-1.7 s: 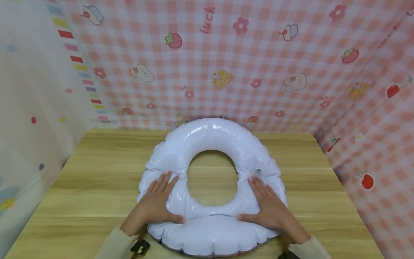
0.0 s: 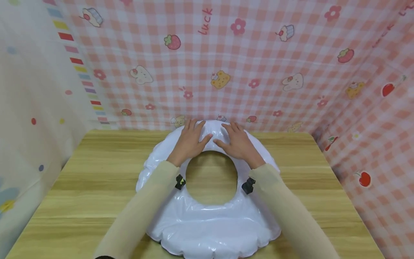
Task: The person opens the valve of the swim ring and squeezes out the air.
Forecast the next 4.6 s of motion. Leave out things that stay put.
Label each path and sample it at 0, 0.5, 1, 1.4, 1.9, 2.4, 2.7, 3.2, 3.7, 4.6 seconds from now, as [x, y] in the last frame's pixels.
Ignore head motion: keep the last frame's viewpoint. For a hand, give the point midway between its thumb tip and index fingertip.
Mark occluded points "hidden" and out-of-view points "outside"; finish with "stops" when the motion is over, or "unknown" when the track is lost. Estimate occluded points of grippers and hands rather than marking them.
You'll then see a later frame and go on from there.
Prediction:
left hand: [207, 128] [208, 127] [207, 132] [206, 135] stops

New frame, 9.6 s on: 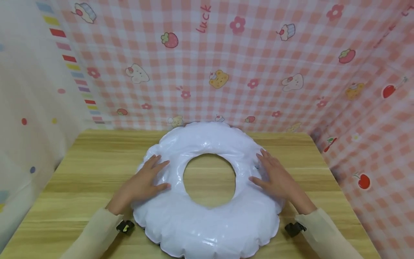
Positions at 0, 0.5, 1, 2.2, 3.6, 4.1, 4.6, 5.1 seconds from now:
left hand: [170, 171] [182, 190] [187, 206] unknown
right hand: [250, 165] [240, 186] [237, 200] unknown

